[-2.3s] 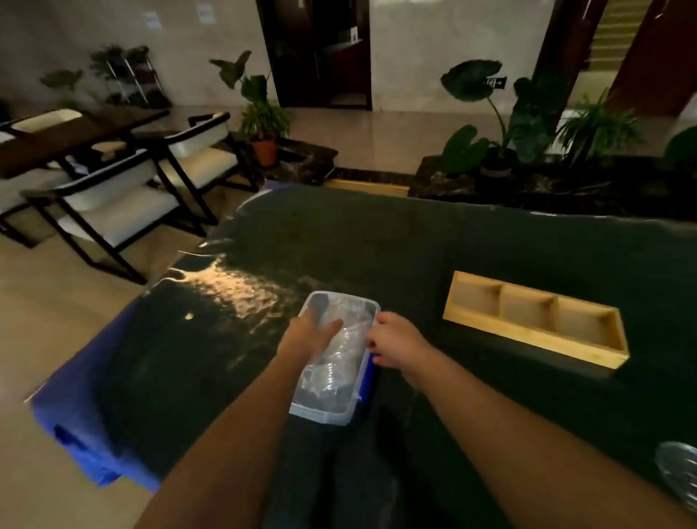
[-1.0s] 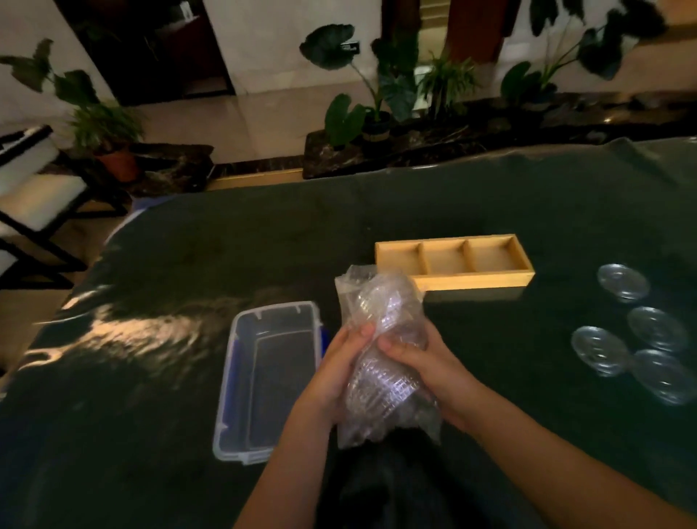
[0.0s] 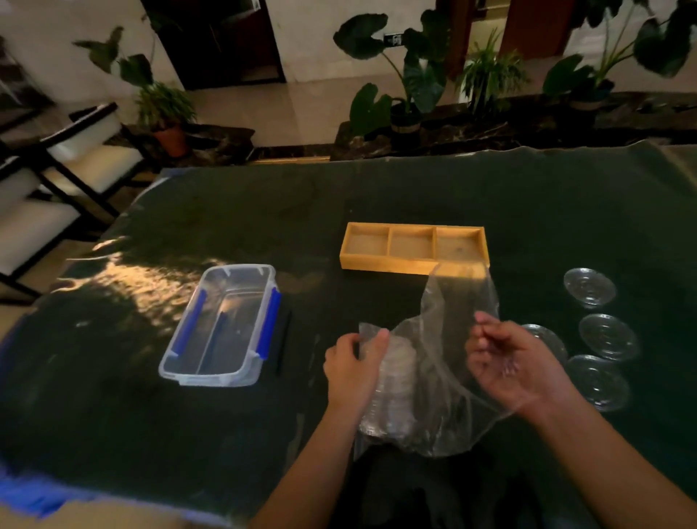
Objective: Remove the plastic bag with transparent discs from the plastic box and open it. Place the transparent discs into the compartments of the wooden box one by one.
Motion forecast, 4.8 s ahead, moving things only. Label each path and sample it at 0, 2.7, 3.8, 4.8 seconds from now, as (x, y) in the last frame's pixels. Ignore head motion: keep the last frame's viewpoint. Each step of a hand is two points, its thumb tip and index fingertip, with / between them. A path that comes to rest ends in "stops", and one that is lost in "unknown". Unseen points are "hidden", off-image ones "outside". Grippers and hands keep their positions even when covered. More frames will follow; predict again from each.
clear plastic bag: (441, 365) (438, 393) (344, 352) (326, 356)
stack of transparent discs: (390, 387) (372, 373) (474, 403) (399, 385)
left hand: (384, 330)/(365, 336) (335, 359)/(331, 349) (265, 325)/(257, 314) (386, 371)/(395, 361)
right hand: (478, 329)/(472, 317) (367, 386)/(375, 334) (462, 428)/(479, 378) (409, 438)/(412, 389)

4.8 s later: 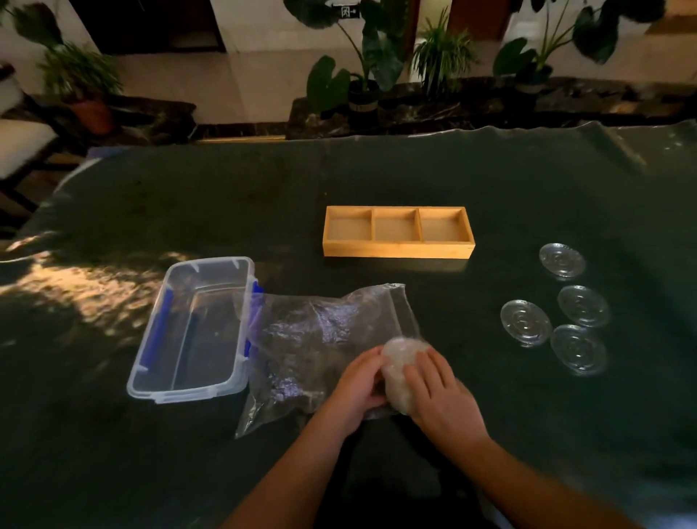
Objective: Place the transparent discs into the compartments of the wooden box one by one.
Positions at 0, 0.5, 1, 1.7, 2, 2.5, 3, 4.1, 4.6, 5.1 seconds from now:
stack of transparent discs: (404, 373) (427, 388) (416, 375) (414, 373) (411, 375) (416, 374) stops
small stack of transparent discs: hidden hidden hidden hidden (423, 355) (402, 287) (347, 207) (350, 225) stops
left hand: (391, 361)/(398, 349) (436, 440)/(406, 360) (436, 409)/(408, 348) (436, 407)/(408, 347) (435, 402)/(409, 349) (433, 403)/(409, 347) (430, 402)/(404, 339) (430, 393)/(413, 347) (426, 408)/(399, 341) (425, 402)/(391, 340)
right hand: (419, 425)/(418, 375) (448, 431)/(442, 394) (409, 407)/(425, 386) (415, 403)/(432, 374) (420, 392)/(433, 366) (395, 314)/(411, 294) (334, 226)/(357, 202) (398, 410)/(417, 379) (392, 395)/(425, 365) (401, 396)/(424, 373)

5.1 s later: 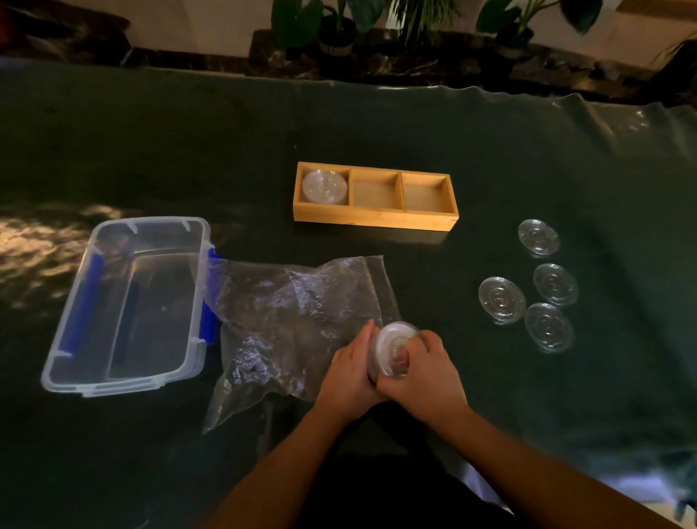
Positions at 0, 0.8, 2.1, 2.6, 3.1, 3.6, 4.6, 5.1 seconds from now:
stack of transparent discs: (392, 351) (394, 358) (389, 353) (391, 353) (451, 268) (423, 195) stops
small stack of transparent discs: (396, 345) (403, 224) (376, 192) stops
left hand: (402, 384)/(368, 319) (404, 387)/(383, 327) (402, 387)/(375, 325) (404, 397)/(383, 322) (399, 380)/(391, 355) (397, 391)/(387, 361) (401, 382)/(388, 345) (418, 380)/(406, 338)
right hand: (379, 381)/(402, 354) (387, 249)/(409, 234) (375, 383)/(391, 354) (377, 378)/(399, 343) (430, 293)/(457, 271) (407, 202)/(437, 185) (530, 322)/(534, 324) (511, 312)/(520, 281)

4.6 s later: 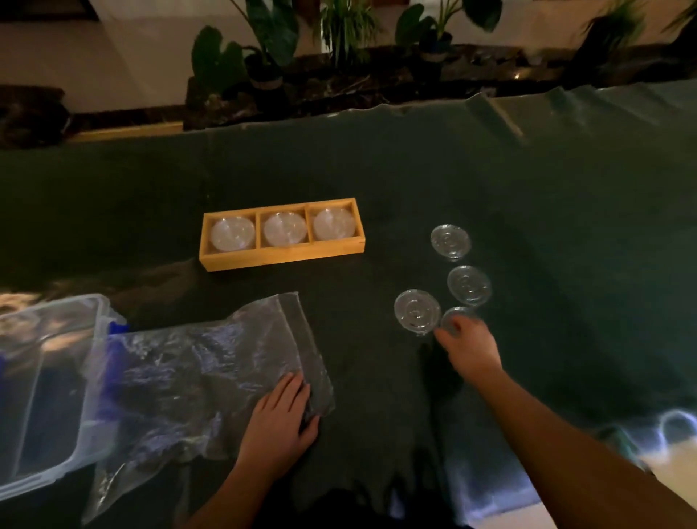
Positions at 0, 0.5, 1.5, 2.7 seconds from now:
transparent disc: (417, 311) (414, 310) (412, 354) (418, 347)
transparent disc: (458, 321) (458, 321) (461, 328) (414, 346)
left hand: (320, 417)/(309, 380) (333, 413)/(322, 371) (397, 318)/(424, 322) (412, 307)/(427, 314)
right hand: (438, 332)/(444, 332) (425, 324)/(432, 290) (461, 350)/(461, 347) (467, 303)/(465, 298)

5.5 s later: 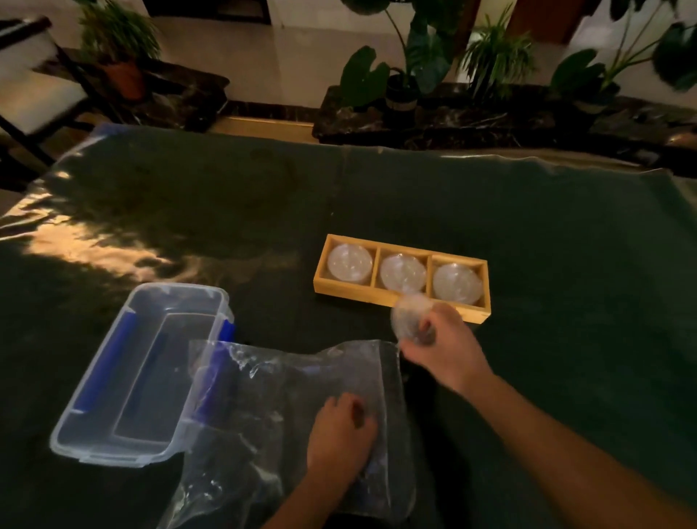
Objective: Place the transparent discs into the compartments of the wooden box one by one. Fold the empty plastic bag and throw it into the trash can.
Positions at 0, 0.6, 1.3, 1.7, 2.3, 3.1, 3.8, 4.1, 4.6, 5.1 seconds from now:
clear plastic bag: (294, 431) (294, 431) (310, 425) (298, 425) outside hidden hidden hidden hidden hidden
transparent disc: (413, 321) (401, 267) hidden hidden hidden hidden hidden hidden hidden hidden
transparent disc: (413, 321) (401, 267) hidden hidden hidden hidden hidden hidden hidden hidden
transparent disc: (413, 321) (401, 267) hidden hidden hidden hidden hidden hidden hidden hidden
transparent disc: (413, 321) (394, 264) hidden hidden hidden hidden hidden hidden hidden hidden
left hand: (342, 389)/(336, 388) (368, 426)/(358, 385) (236, 458)/(226, 433) (207, 473)/(205, 466) (384, 300)/(389, 311) unknown
right hand: (401, 347)/(417, 336) (378, 289)/(408, 267) (319, 364)/(321, 334) (340, 353)/(338, 360) outside/(682, 318) unknown

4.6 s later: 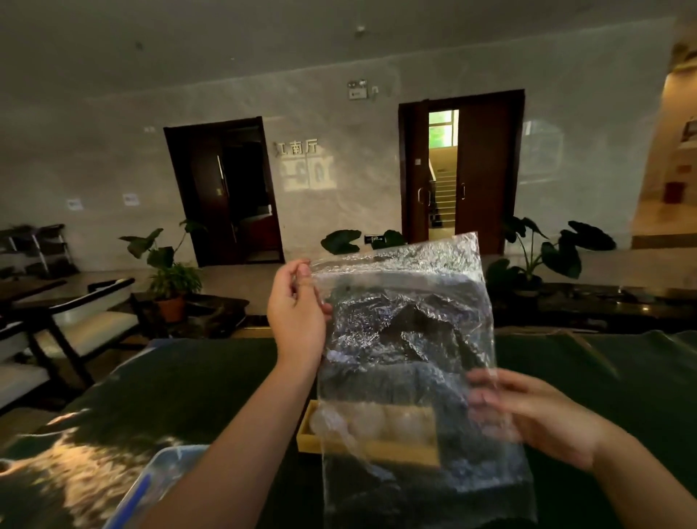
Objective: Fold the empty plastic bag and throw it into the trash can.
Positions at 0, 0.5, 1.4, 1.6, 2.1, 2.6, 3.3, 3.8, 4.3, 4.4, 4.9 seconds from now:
clear plastic bag: (414, 387) (428, 374) (438, 363) (446, 367) (444, 390) (469, 409) (456, 424) (448, 389) (443, 354) (448, 340) (455, 386)
left hand: (303, 266)/(315, 259) (264, 283)/(272, 275) (299, 296)/(306, 293) (278, 296)/(325, 303) (334, 293)/(345, 303) (335, 311)/(347, 314) (319, 303)/(334, 301) (285, 284)/(298, 281) (275, 324)/(282, 310) (282, 334)/(295, 316) (354, 347)/(366, 346)
right hand: (481, 401)/(464, 384) (577, 367)/(510, 380) (484, 481)/(485, 433) (512, 469)/(501, 419) (555, 410)/(529, 390) (589, 380)/(571, 376) (595, 329)/(571, 336) (644, 298)/(565, 303) (558, 325)/(538, 294) (565, 305)/(542, 276) (537, 294)/(500, 273)

